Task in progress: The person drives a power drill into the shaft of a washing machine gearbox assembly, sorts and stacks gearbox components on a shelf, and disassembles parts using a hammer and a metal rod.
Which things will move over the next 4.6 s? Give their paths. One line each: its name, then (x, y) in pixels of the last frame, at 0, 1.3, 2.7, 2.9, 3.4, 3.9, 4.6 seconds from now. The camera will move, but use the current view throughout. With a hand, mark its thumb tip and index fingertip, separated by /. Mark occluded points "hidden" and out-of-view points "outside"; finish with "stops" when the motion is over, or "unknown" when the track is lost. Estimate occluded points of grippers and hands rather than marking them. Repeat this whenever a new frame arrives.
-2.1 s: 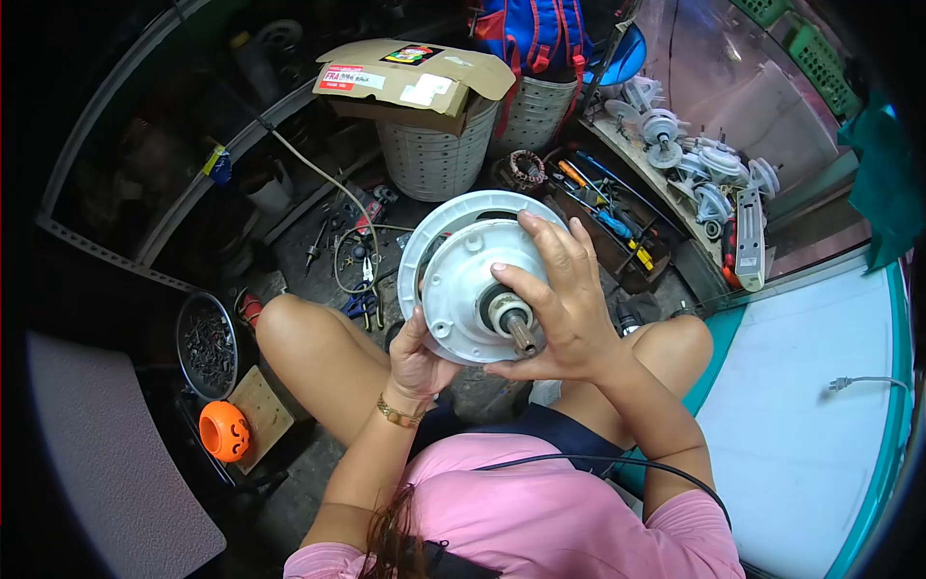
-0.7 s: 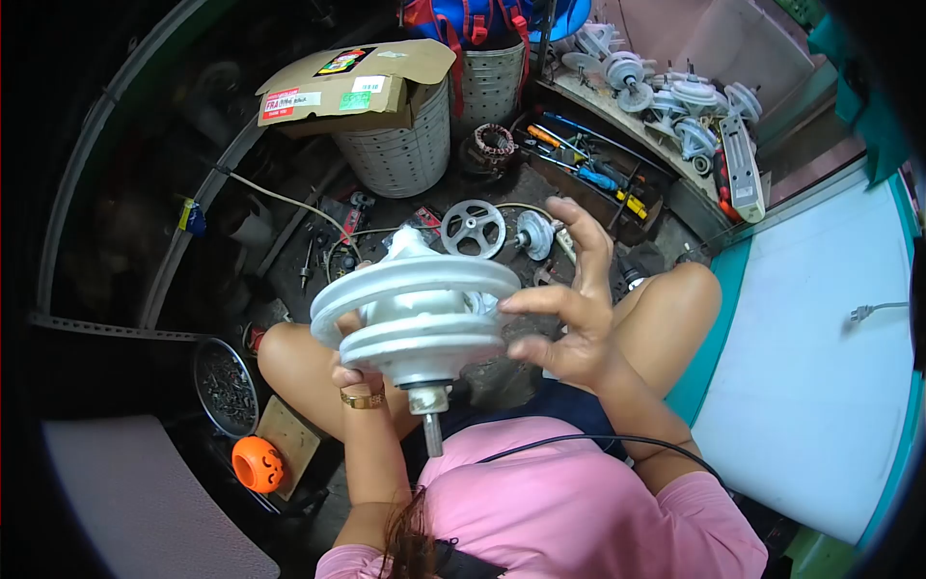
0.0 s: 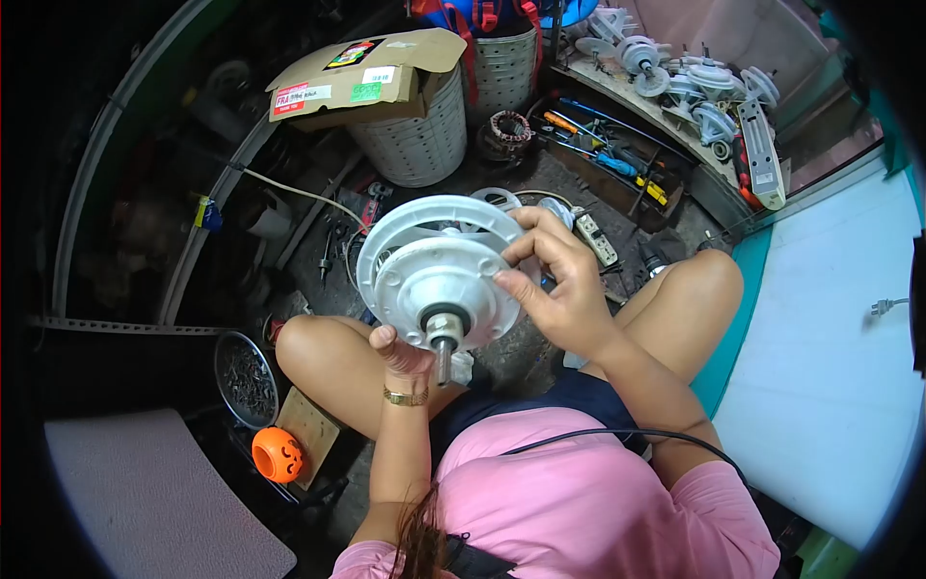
white washing machine gearbox with metal shaft: (441, 282) (489, 260) (474, 271) (459, 257) (438, 251) (448, 270) (428, 261)
left hand: (389, 327)/(408, 264) (448, 282)/(438, 270) (431, 280)/(446, 269) (411, 263)/(436, 248) (406, 274)/(403, 244) (414, 302)/(414, 258) (376, 281)/(395, 251)
right hand: (496, 279)/(508, 261) (509, 231)/(515, 227) (487, 227)/(486, 236) (479, 205)/(477, 224) (490, 208)/(485, 191) (491, 267)/(484, 256) (449, 210)/(455, 200)

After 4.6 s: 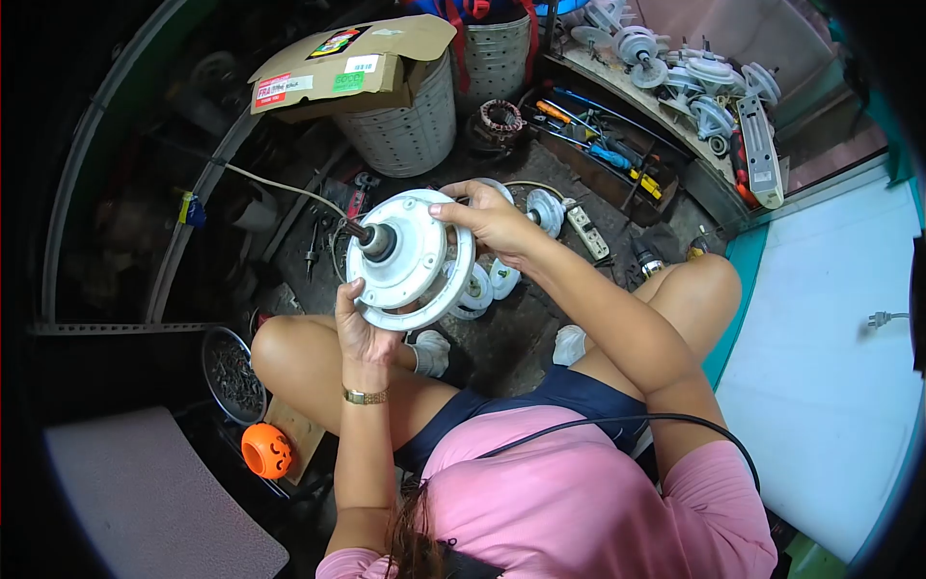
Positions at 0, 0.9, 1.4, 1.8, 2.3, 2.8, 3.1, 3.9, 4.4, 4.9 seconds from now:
white washing machine gearbox with metal shaft: (409, 261) (373, 234) (386, 229) (390, 230) (399, 210) (422, 217) (426, 220) (441, 247) (439, 246) (421, 235)
left hand: (356, 282)/(376, 249) (333, 252)/(343, 234) (352, 240)/(359, 231) (363, 241)/(365, 235) (377, 230)/(373, 220) (402, 241)/(403, 221) (413, 248)/(407, 224) (422, 268)/(418, 242) (415, 262)/(409, 246) (385, 248)/(396, 240)
right hand: (431, 208)/(439, 195) (530, 184)/(533, 181) (453, 222)/(453, 202) (524, 184)/(524, 185) (506, 177)/(511, 179) (435, 172)/(436, 167) (442, 179)/(444, 171) (453, 211)/(447, 199) (447, 197)/(448, 184) (522, 185)/(520, 183)

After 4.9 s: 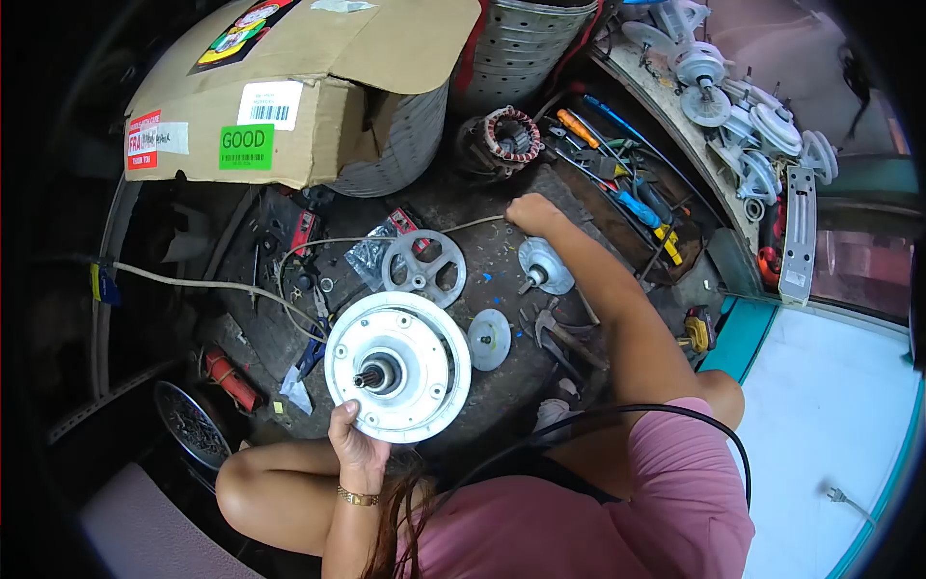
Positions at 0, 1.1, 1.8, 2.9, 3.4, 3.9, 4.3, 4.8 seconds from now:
white washing machine gearbox with metal shaft: (396, 366) (388, 363) hidden (406, 416) (411, 423) (402, 424) stops
right hand: (521, 223)/(519, 219) (454, 279)/(453, 270) (470, 426)/(467, 428) (573, 325)/(572, 295) (553, 376)/(540, 371) (474, 449)/(464, 442) (461, 468)/(448, 474) (458, 461)/(456, 452)

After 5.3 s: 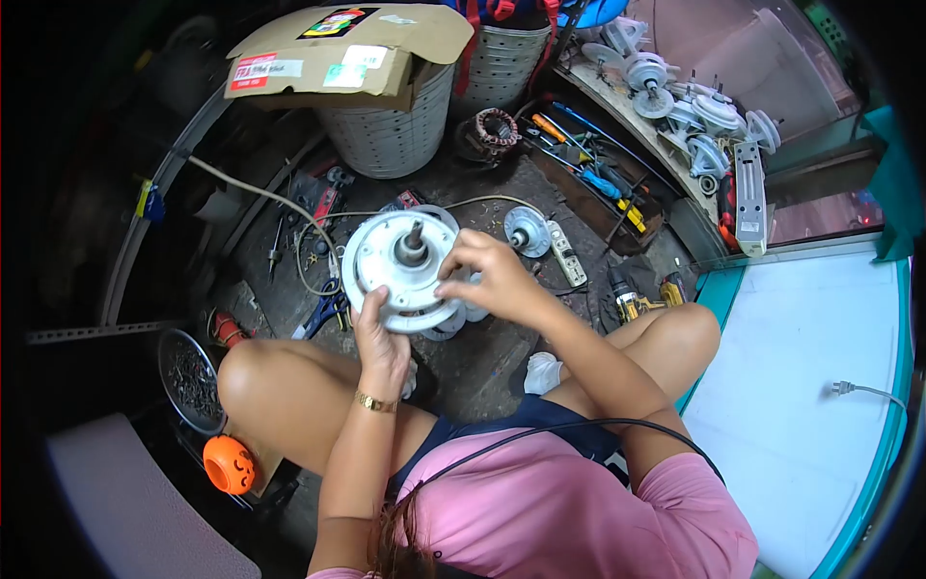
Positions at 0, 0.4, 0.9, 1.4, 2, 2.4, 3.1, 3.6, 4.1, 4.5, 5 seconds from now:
white washing machine gearbox with metal shaft: (404, 269) (402, 261) (404, 246) (445, 287) (457, 305) (446, 301) (463, 280) (385, 174) (444, 245) (419, 232) (425, 225)
left hand: (383, 288)/(376, 266) (372, 276)/(371, 261) (379, 268)/(379, 250) (419, 294)/(419, 263) (427, 308)/(425, 278) (433, 299)/(425, 276) (408, 288)/(426, 261) (313, 201)/(349, 165) (383, 268)/(410, 231) (362, 256)/(395, 233) (385, 254)/(418, 225)
right hand: (444, 287)/(451, 276) (499, 206)/(501, 209) (481, 200)/(486, 201) (424, 278)/(415, 267) (425, 292)/(417, 280) (428, 284)/(429, 275) (680, 152)/(671, 143) (628, 304)/(652, 283) (625, 332)/(652, 304) (621, 316)/(654, 303) (640, 314)/(657, 308)

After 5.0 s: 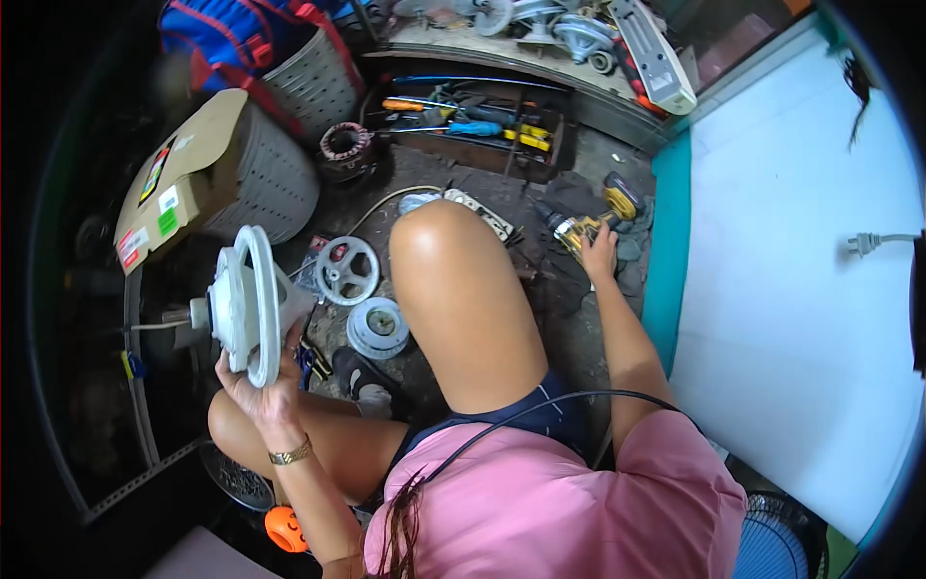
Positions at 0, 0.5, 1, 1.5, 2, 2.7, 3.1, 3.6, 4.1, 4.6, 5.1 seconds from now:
white washing machine gearbox with metal shaft: (250, 305) (262, 300) (308, 337) (313, 353) (303, 364) (303, 366) (304, 365) (305, 364) (303, 366) (304, 366) (297, 370)
yellow and black cordless drill: (584, 224) (572, 230) (558, 253) (420, 264) (201, 472) (189, 486) (190, 485) (194, 476) (188, 484) (180, 470) (164, 429)
left hand: (225, 349)/(251, 305) (227, 341)/(254, 303) (278, 379)/(283, 342) (296, 387)/(296, 350) (293, 394)/(290, 354) (294, 394)/(290, 355) (294, 392)/(292, 353) (295, 391)/(291, 351) (294, 392)/(290, 353) (295, 391)/(292, 350) (291, 393)/(285, 355)
right hand: (584, 238)/(603, 221) (593, 229)/(578, 217) (585, 256)/(566, 223) (561, 172)/(565, 182) (366, 367)/(397, 311) (344, 397)/(363, 340) (334, 393)/(352, 344) (355, 382)/(358, 334) (342, 403)/(319, 337) (318, 399)/(303, 337) (244, 379)/(259, 299)

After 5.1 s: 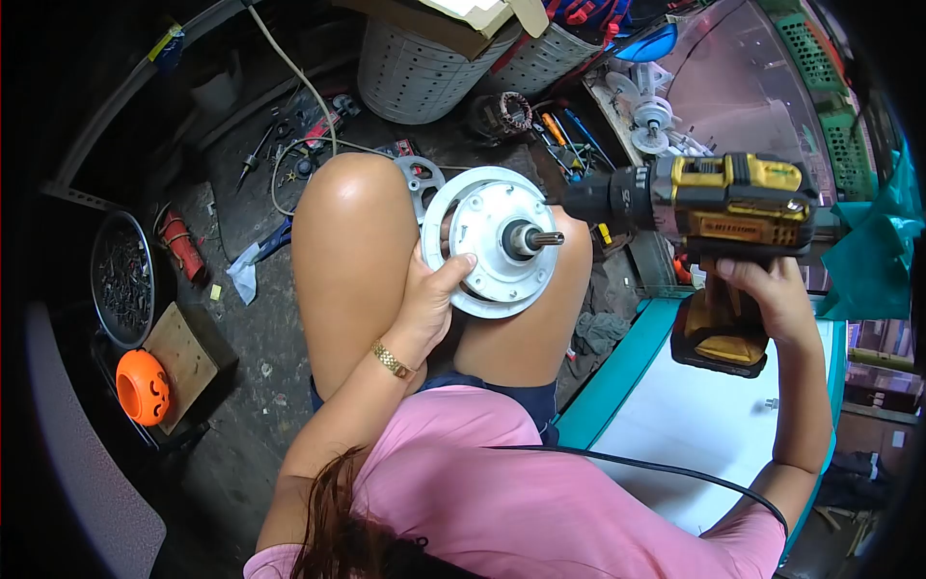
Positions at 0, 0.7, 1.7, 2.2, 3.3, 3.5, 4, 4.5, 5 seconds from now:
yellow and black cordless drill: (721, 229) (644, 199) (647, 205) (652, 223) (579, 290) (690, 210) (667, 306) (666, 314) (641, 311)
right hand: (720, 265)/(709, 235) (648, 225)/(623, 208) (651, 250)/(635, 230) (649, 273)/(639, 235) (604, 327)/(601, 246) (696, 277)/(675, 234) (664, 357)/(653, 320) (658, 365)/(649, 328) (646, 365)/(627, 326)

